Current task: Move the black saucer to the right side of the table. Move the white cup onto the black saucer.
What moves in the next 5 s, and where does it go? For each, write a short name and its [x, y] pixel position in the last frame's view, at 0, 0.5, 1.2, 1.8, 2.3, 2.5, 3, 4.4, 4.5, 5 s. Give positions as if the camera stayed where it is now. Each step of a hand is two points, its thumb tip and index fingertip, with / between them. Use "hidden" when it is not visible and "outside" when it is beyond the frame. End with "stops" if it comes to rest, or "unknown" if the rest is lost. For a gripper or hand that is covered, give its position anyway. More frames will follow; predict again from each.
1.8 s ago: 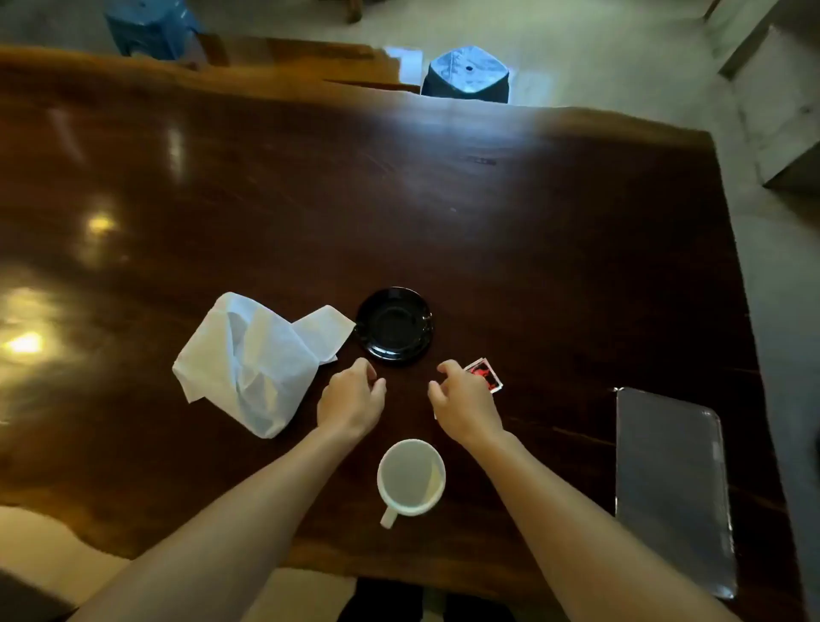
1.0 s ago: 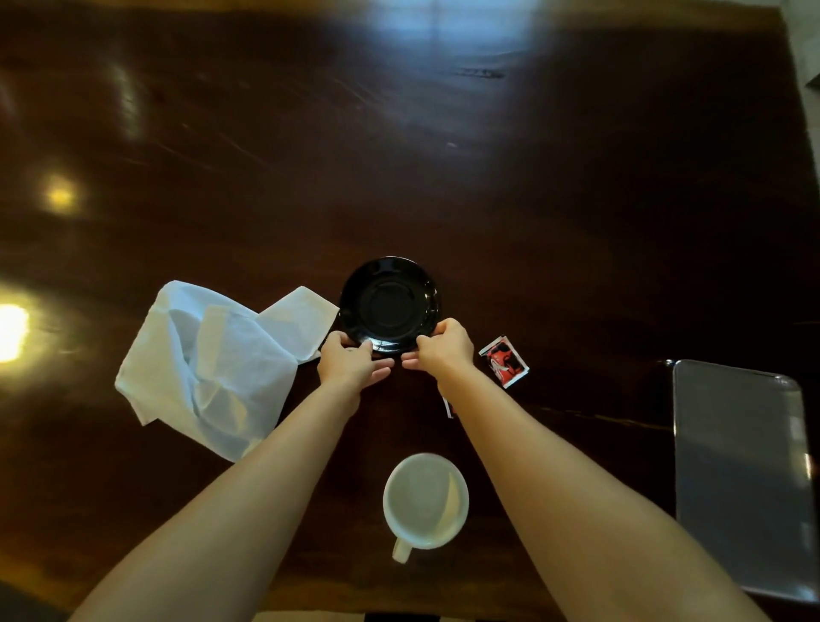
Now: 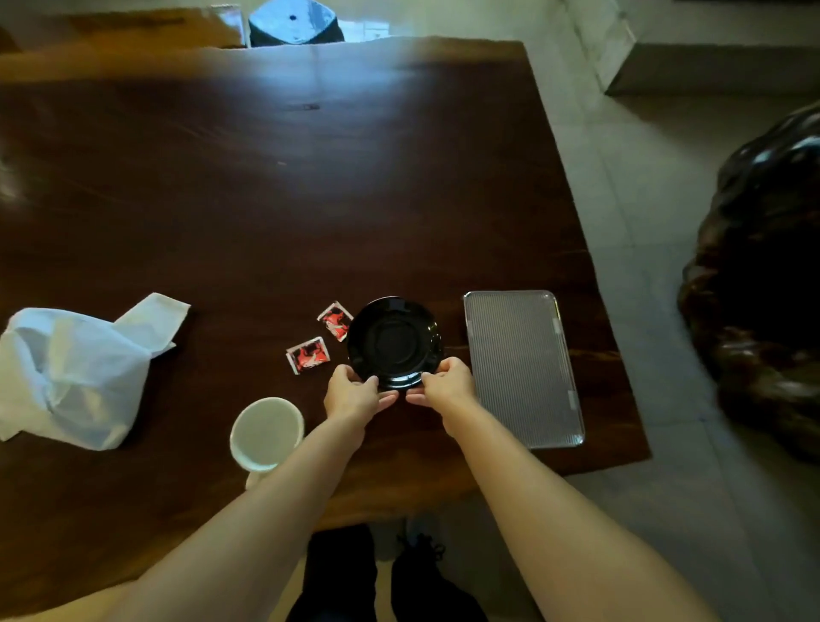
black saucer: [393, 342] [422, 375] stops
white cup: [266, 436] [266, 436] [266, 436] [266, 436] [266, 436] [266, 436] [268, 434] [420, 380] stops
left hand: [374, 380]/[360, 370] [399, 408]/[383, 397] [400, 412]/[391, 405] [393, 414]/[378, 410] [324, 427]/[326, 415] [260, 444]/[267, 423] [254, 472]/[227, 408] [416, 413]/[395, 359] stops
right hand: [425, 375]/[434, 363] [452, 408]/[459, 396] [453, 414]/[460, 405] [455, 415]/[464, 408] [374, 418]/[381, 395] [320, 440]/[326, 397] [286, 463]/[300, 398] [431, 405]/[439, 358] [439, 404]/[442, 357] [441, 401]/[451, 348]

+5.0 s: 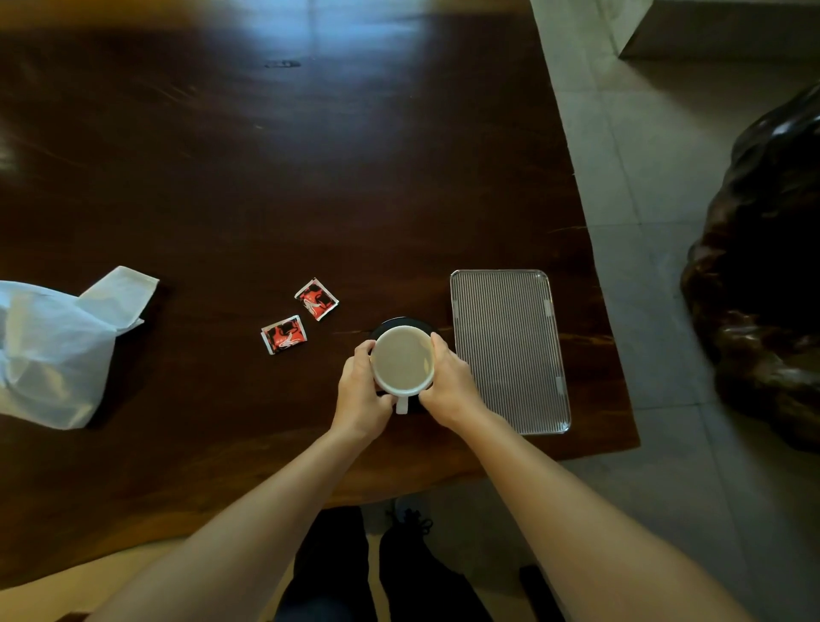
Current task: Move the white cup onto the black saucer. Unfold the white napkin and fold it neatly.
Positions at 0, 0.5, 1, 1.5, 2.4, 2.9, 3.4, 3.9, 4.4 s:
white cloth napkin: [54, 350] [54, 350] [54, 350] [54, 350] [54, 350] [58, 343] [68, 358] [119, 340] [115, 281]
left hand: [399, 395]/[376, 341] [406, 392]/[377, 343] [404, 390]/[378, 337] [360, 376]/[353, 356] [37, 428]/[36, 429] [33, 365]/[39, 350] [11, 342]/[58, 291] [33, 300]/[22, 285] outside
right hand: [422, 385]/[434, 330] [429, 374]/[436, 324] [428, 379]/[440, 322] [416, 358]/[415, 327] [90, 399]/[99, 390] [84, 358]/[131, 340] [74, 324]/[47, 315] [73, 248]/[13, 277] [69, 163]/[63, 177]

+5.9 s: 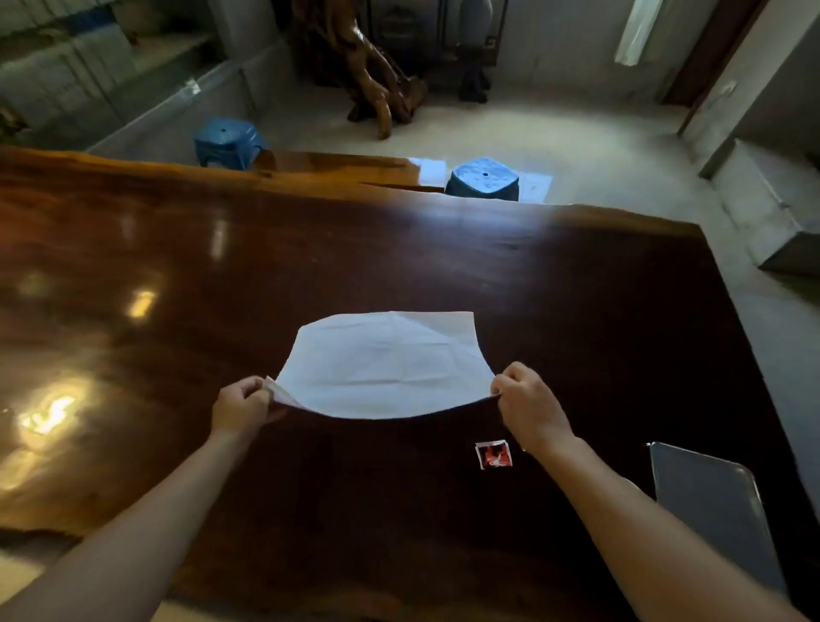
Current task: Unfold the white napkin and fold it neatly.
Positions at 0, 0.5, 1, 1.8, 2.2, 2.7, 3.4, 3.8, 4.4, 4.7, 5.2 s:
white cloth napkin: [388, 365] [383, 414] [378, 394] [384, 383] [390, 388] [404, 396] [366, 410] [361, 410] [357, 415] [364, 416] [364, 416]
left hand: [264, 399]/[276, 402] [281, 441]/[285, 449] [280, 382]/[282, 389] [301, 384]/[286, 380] [313, 427]/[295, 415] [336, 446]/[327, 427] [323, 422]/[331, 436] [316, 400]/[316, 400] [328, 430]/[319, 410] [327, 440]/[321, 420] [322, 436]/[321, 424]
right hand: [506, 391]/[495, 396] [496, 421]/[483, 422] [469, 348]/[464, 348] [466, 361]/[485, 346] [472, 385]/[493, 383] [477, 373]/[478, 371] [341, 425]/[344, 427] [341, 461]/[334, 453] [398, 416]/[390, 404] [412, 407]/[402, 395] [420, 405]/[410, 404]

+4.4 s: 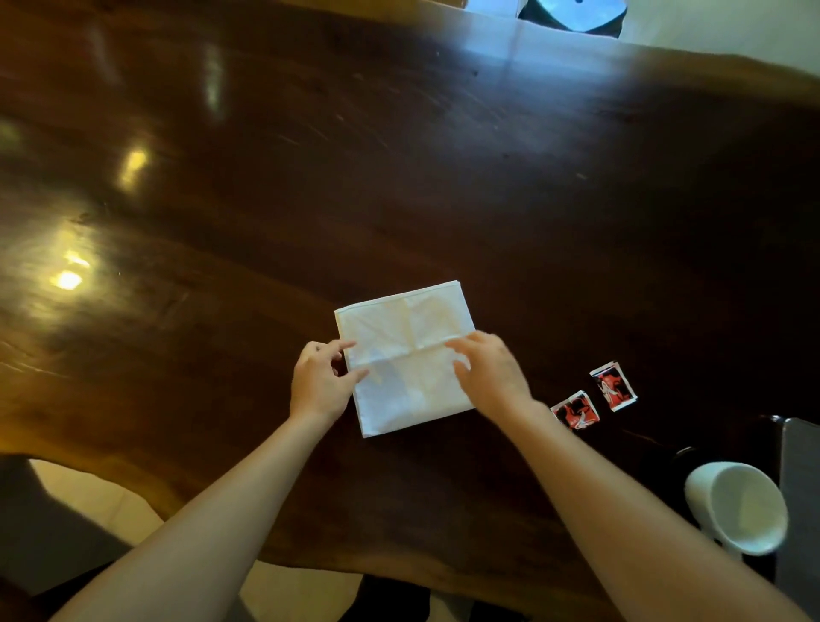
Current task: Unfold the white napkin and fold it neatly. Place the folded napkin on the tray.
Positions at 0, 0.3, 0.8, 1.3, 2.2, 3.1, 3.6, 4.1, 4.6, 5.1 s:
white cloth napkin: [409, 358] [414, 357] [414, 358] [420, 358] [438, 409] [434, 427] [441, 428] [443, 453] [582, 450] outside
left hand: [365, 366]/[352, 339] [363, 377]/[355, 350] [357, 370]/[354, 354] [364, 336]/[358, 345] [400, 409]/[396, 394] [425, 419]/[414, 378] [438, 437]/[438, 384] [431, 414]/[412, 396] [587, 419]/[578, 416] outside
right hand: [460, 359]/[447, 340] [474, 344]/[459, 326] [485, 342]/[470, 338] [494, 334]/[489, 336] [498, 385]/[488, 363] [443, 440]/[449, 402] [434, 448]/[465, 401] [471, 419]/[471, 412] [607, 443]/[604, 426] outside

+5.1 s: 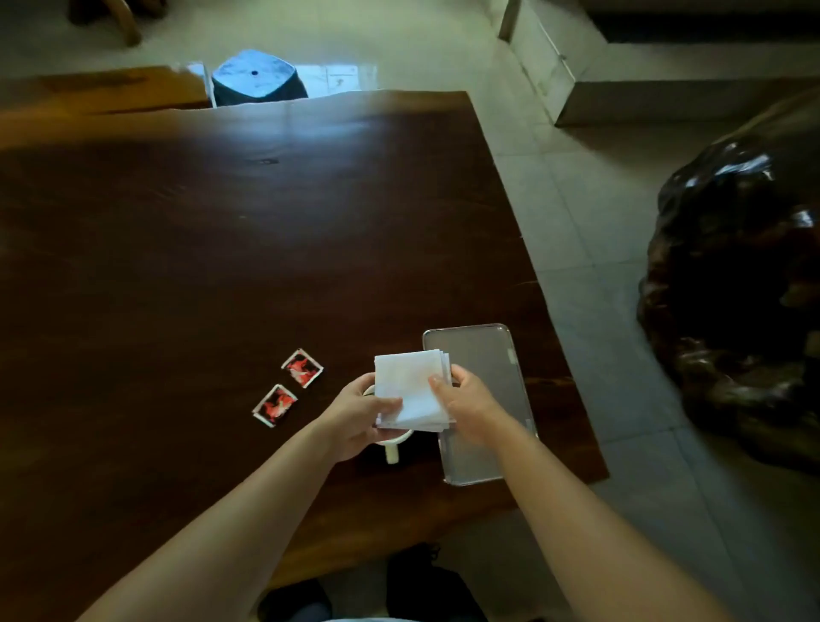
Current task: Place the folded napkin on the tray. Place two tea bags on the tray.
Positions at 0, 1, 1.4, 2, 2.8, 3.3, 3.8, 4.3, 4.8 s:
white cloth napkin: [411, 390] [470, 355] stops
red and black tea bag: [302, 368] [302, 368] [302, 368] [302, 368] [297, 366] [300, 381] [312, 370] [419, 395] [503, 431]
red and black tea bag: [274, 405] [274, 405] [274, 405] [274, 405] [275, 401] [266, 399] [301, 374] [404, 397] [476, 437]
left hand: [404, 406]/[401, 381] [461, 361]/[448, 350] [459, 361]/[450, 353] [340, 374]/[343, 376] [278, 404]/[259, 390] [270, 402]/[265, 402] [302, 375]/[301, 372] [432, 408]/[425, 386] [482, 434]/[487, 431]
right hand: [428, 376]/[428, 369] [490, 356]/[489, 350] [491, 353]/[493, 350] [381, 357]/[382, 361] [295, 371]/[307, 357] [307, 378]/[309, 369] [322, 369]/[320, 368] [420, 394]/[418, 396] [507, 426]/[504, 424]

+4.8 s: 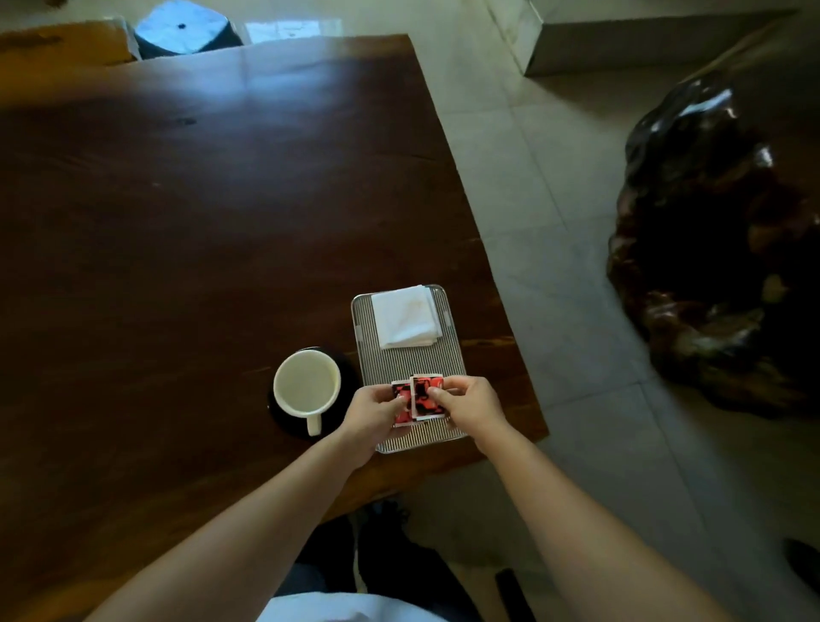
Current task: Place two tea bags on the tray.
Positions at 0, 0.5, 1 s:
left hand: [405, 400]/[413, 396] [402, 397]/[396, 386] [402, 396]/[386, 389]
right hand: [431, 390]/[431, 387] [442, 389]/[446, 383] [443, 390]/[449, 388]

